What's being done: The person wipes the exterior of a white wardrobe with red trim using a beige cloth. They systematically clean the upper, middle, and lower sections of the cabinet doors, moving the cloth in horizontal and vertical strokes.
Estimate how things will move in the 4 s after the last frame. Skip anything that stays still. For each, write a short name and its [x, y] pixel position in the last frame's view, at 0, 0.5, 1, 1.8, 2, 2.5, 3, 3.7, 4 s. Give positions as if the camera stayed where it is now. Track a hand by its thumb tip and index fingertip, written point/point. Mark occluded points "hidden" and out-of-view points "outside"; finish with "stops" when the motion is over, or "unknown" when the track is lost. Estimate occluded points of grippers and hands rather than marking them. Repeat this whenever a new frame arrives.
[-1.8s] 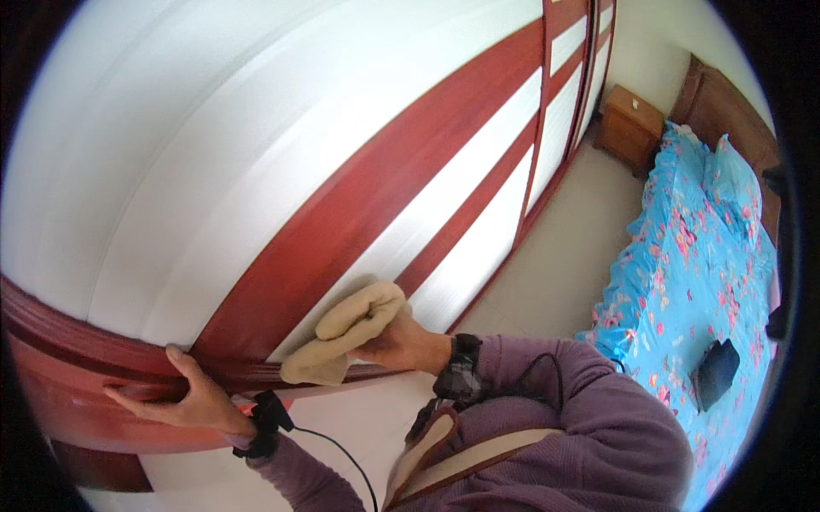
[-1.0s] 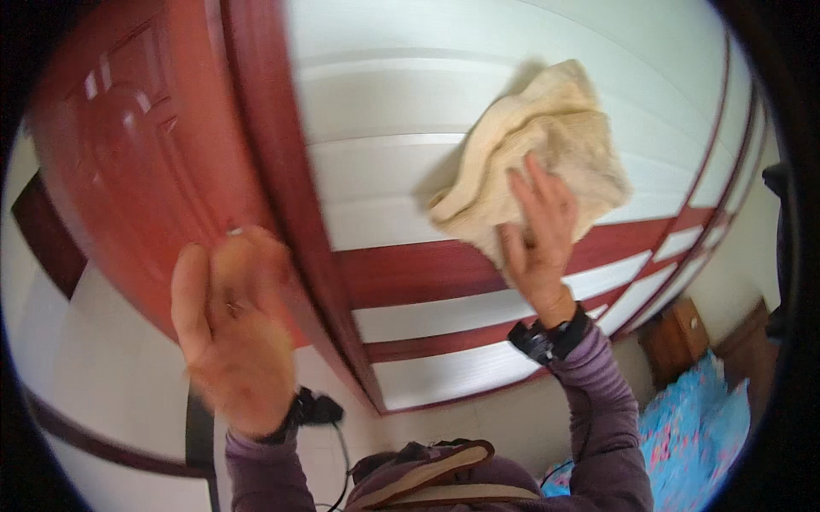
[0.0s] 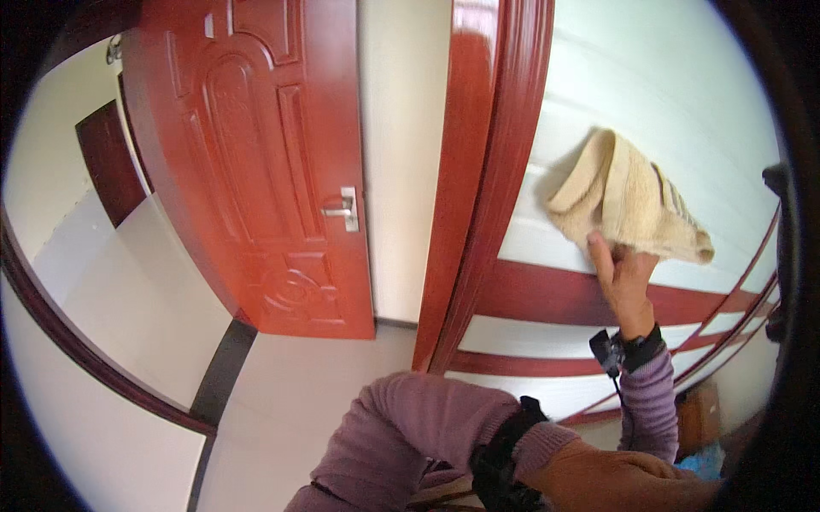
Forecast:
beige cloth: [624, 202] [556, 269] [619, 55] hidden hidden hidden hidden hidden hidden
left hand: outside [515, 352]/[527, 312] [529, 209]/[473, 120] [519, 191]/[481, 107] [522, 194]/[480, 111] [527, 196]/[481, 105] [522, 187]/[477, 118] [472, 186]/[458, 125] [503, 189]/[490, 120]
right hand: [588, 241]/[605, 209] [513, 306]/[523, 250] [588, 102]/[591, 58] unknown

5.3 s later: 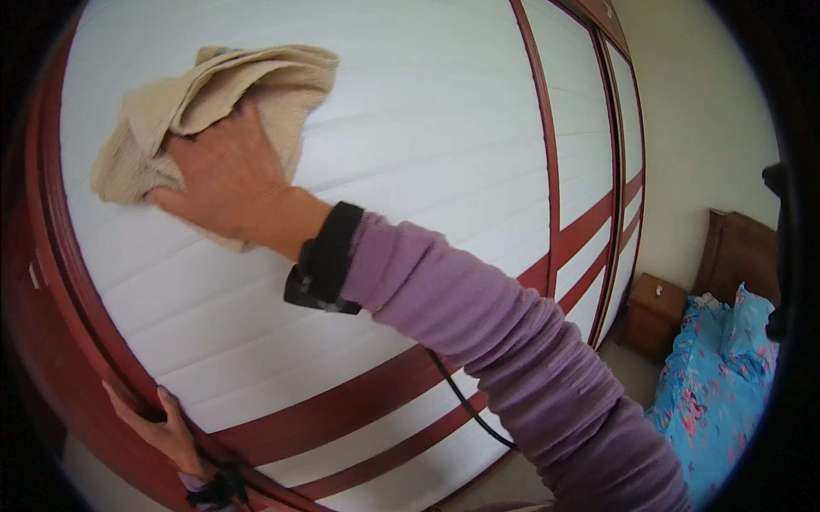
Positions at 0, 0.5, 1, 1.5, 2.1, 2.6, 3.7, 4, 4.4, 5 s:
beige cloth: [215, 128] [446, 87] [539, 134] [533, 174] [383, 205] [185, 326] [494, 241] [546, 215] [547, 238] [483, 292]
left hand: [151, 392]/[107, 382] [143, 390]/[104, 381] [145, 391]/[105, 382] [150, 390]/[110, 379] [164, 386]/[113, 374] [170, 383]/[117, 371] [148, 379]/[109, 370] stops
right hand: [154, 197]/[171, 146] [407, 89]/[429, 57] [524, 124]/[531, 108] [522, 157]/[532, 148] [335, 220]/[377, 160] [162, 372]/[149, 323] [469, 251]/[483, 237] [538, 201]/[547, 191] [544, 226]/[553, 219] [463, 294]/[487, 269]

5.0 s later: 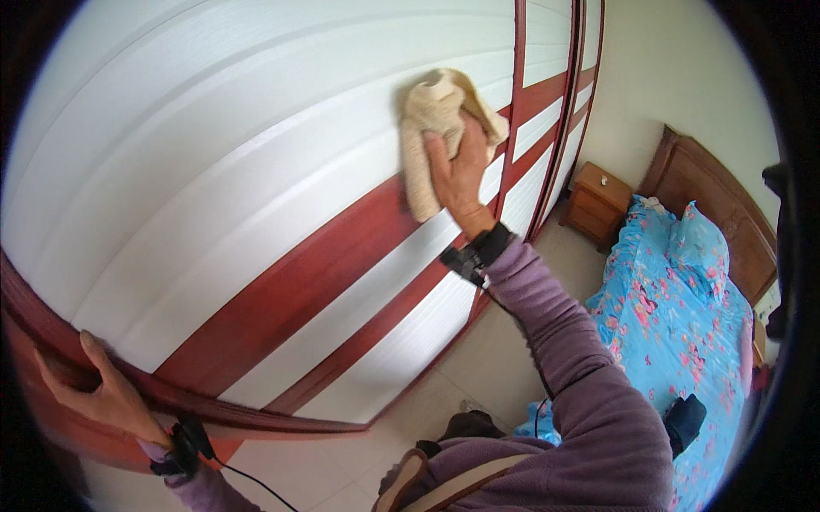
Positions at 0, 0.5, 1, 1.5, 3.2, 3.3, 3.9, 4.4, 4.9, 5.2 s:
beige cloth: [447, 134] [242, 284] [260, 304] [451, 184] [521, 120] [520, 122] [512, 128] [514, 124] [539, 51] [527, 57]
right hand: [424, 137]/[451, 110] [226, 346]/[207, 297] [261, 347]/[231, 319] [430, 205]/[446, 171] [511, 141]/[515, 118] [511, 143]/[514, 118] [509, 148]/[508, 130] [513, 143]/[510, 130] [535, 66]/[534, 47] [530, 80]/[524, 63]

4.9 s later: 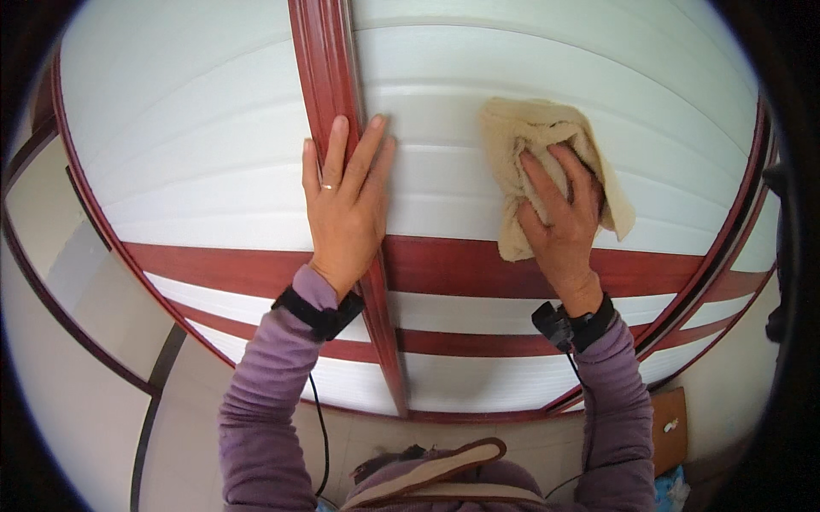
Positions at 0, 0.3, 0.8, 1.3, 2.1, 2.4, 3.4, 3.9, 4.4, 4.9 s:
beige cloth: [551, 173] [503, 175] outside hidden [722, 194] [651, 92] [632, 170] [702, 254] [585, 248] [495, 210]
left hand: [371, 192]/[392, 143] [457, 289]/[451, 244] [461, 292]/[451, 254] [450, 298]/[434, 256] [415, 276]/[407, 243] [417, 278]/[407, 246] [422, 274]/[411, 242] [430, 270]/[419, 237] [424, 275]/[417, 243] [421, 277]/[402, 243]
right hand: [532, 201]/[522, 158] [487, 224]/[455, 183] [441, 39]/[398, 2] unknown

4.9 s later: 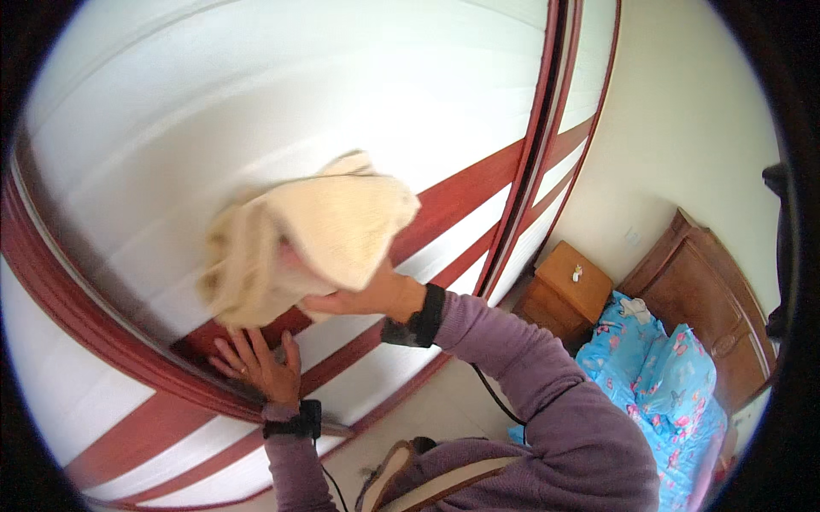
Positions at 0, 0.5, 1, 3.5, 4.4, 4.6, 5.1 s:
beige cloth: [307, 241] [520, 157] [548, 44] hidden [536, 36] [541, 68] [517, 159]
left hand: [283, 333]/[246, 320] [270, 339]/[235, 328] [280, 340]/[241, 331] [351, 266]/[322, 261] [337, 289]/[298, 295] [337, 288]/[297, 295] [334, 295]/[300, 296]
right hand: [308, 292]/[291, 239] [508, 154]/[522, 150] [537, 36]/[545, 30] unknown

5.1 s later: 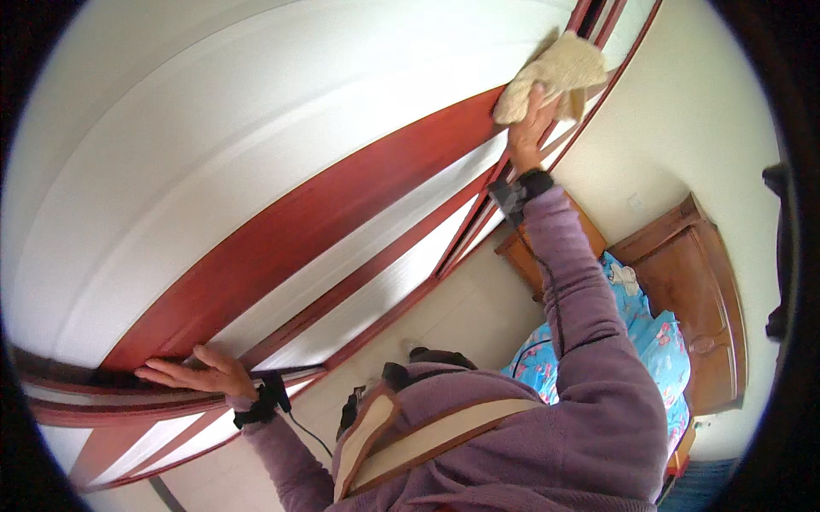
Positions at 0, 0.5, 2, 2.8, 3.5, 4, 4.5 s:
beige cloth: [553, 79] [483, 198] [246, 321] [245, 320] [272, 323] [276, 336] [225, 326]
left hand: [195, 345]/[144, 355] [194, 351]/[145, 360] [224, 337]/[165, 342] [284, 279]/[214, 328] [305, 298]/[259, 325] [287, 312]/[256, 349] [227, 318]/[209, 330]
right hand: [536, 85]/[554, 73] [474, 193]/[484, 187] [241, 348]/[221, 312] [478, 200]/[472, 182] [509, 168]/[530, 156] unknown

